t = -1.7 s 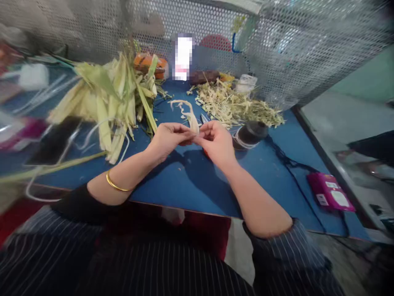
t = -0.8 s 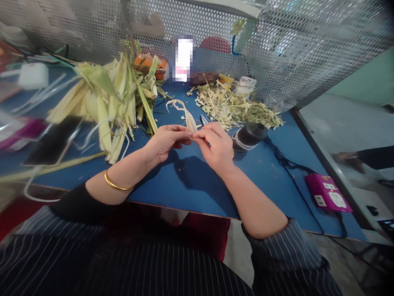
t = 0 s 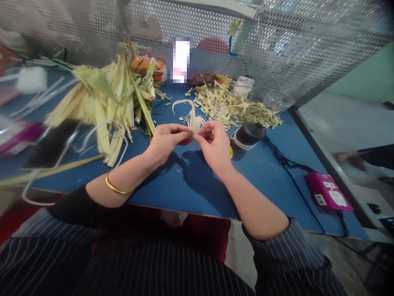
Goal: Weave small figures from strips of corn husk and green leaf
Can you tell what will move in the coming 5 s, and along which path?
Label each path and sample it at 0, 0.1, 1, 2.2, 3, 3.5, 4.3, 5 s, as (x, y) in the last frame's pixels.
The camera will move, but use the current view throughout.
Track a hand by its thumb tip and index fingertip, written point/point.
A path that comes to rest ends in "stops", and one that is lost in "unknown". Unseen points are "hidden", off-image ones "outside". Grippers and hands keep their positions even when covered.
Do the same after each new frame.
right hand: (195, 137)/(202, 131) (195, 137)/(202, 128) (196, 138)/(194, 138) (196, 136)/(196, 134) (199, 134)/(201, 134) (197, 135)/(196, 134) (199, 135)/(199, 136) (203, 131)/(207, 124)

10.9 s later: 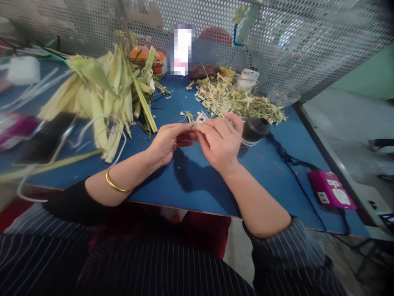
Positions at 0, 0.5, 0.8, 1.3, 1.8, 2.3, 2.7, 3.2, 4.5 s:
pale corn husk strip: (197, 123) (193, 125) (195, 124) (201, 126) (201, 129) (200, 131) (199, 131) (192, 121) (169, 95)
red and yellow handled scissors: (210, 131) (210, 131) (210, 131) (210, 131) (210, 131) (210, 131) (210, 131) (210, 131) (200, 125)
left hand: (192, 125)/(195, 130) (193, 129)/(194, 131) (194, 128)/(195, 132) (201, 129)/(200, 130) (199, 131)/(198, 135) (200, 129)/(198, 133) (199, 128)/(198, 133) (190, 121)/(188, 125) (166, 100)/(168, 101)
right hand: (200, 131)/(196, 131) (198, 132)/(196, 134) (201, 130)/(199, 134) (202, 128)/(208, 119) (198, 129)/(199, 130) (199, 129)/(199, 131) (199, 128)/(199, 131) (213, 122)/(215, 124) (197, 147)/(202, 122)

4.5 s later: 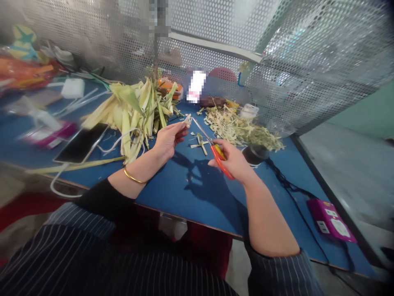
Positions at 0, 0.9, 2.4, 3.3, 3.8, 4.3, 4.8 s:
pale corn husk strip: (188, 120) (192, 128) (197, 134) (196, 135) (193, 133) stops
red and yellow handled scissors: (213, 146) (209, 148) (218, 153) (217, 155) (234, 153) (237, 167) (233, 162)
left hand: (185, 123)/(186, 124) (190, 129)/(190, 131) (197, 132)/(196, 135) (195, 133)/(195, 136) (192, 132)/(192, 134) stops
right hand: (207, 163)/(211, 143) (210, 159)/(208, 147) (216, 157)/(226, 153) (217, 166)/(224, 158) (231, 157)/(228, 154) (244, 156)/(231, 171) (234, 148)/(226, 164)

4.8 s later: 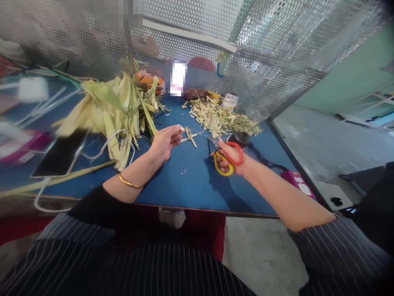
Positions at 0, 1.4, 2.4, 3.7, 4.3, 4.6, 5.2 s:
pale corn husk strip: (182, 128) (183, 131) (192, 138) (201, 138) (216, 127) (197, 138) (196, 141)
red and yellow handled scissors: (221, 150) (230, 170) (241, 167) stops
left hand: (180, 127)/(180, 129) (183, 129)/(183, 132) (193, 137)/(192, 139) (190, 135)/(192, 140) (183, 137)/(184, 138) stops
right hand: (220, 138)/(215, 153) (225, 178)/(235, 171) (192, 140)/(191, 139) (200, 137)/(202, 140) (216, 128)/(214, 131) (199, 140)/(199, 142) (196, 143)/(199, 145)

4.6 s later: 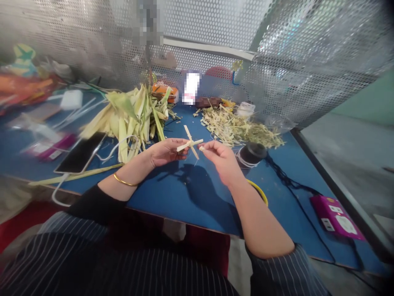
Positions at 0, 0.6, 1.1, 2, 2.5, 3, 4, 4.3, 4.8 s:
pale corn husk strip: (201, 148) (201, 151) (224, 137) (203, 148) (210, 145) (200, 149) (198, 156) stops
cross-shaped husk figure: (191, 143) (192, 145) (190, 143) (198, 150) (206, 143) (198, 148) (201, 155) stops
left hand: (187, 148)/(190, 146) (188, 148)/(192, 147) (187, 145)/(187, 146) (194, 153)/(197, 153) (191, 142)/(194, 144) (198, 148)/(200, 146) (200, 154)/(203, 154) (200, 156)/(203, 156) (202, 157)/(202, 155)
right hand: (203, 150)/(204, 152) (200, 153)/(203, 154) (226, 138)/(227, 141) (205, 149)/(207, 150) (211, 144)/(213, 145) (203, 149)/(203, 151) (200, 155)/(203, 158) stops

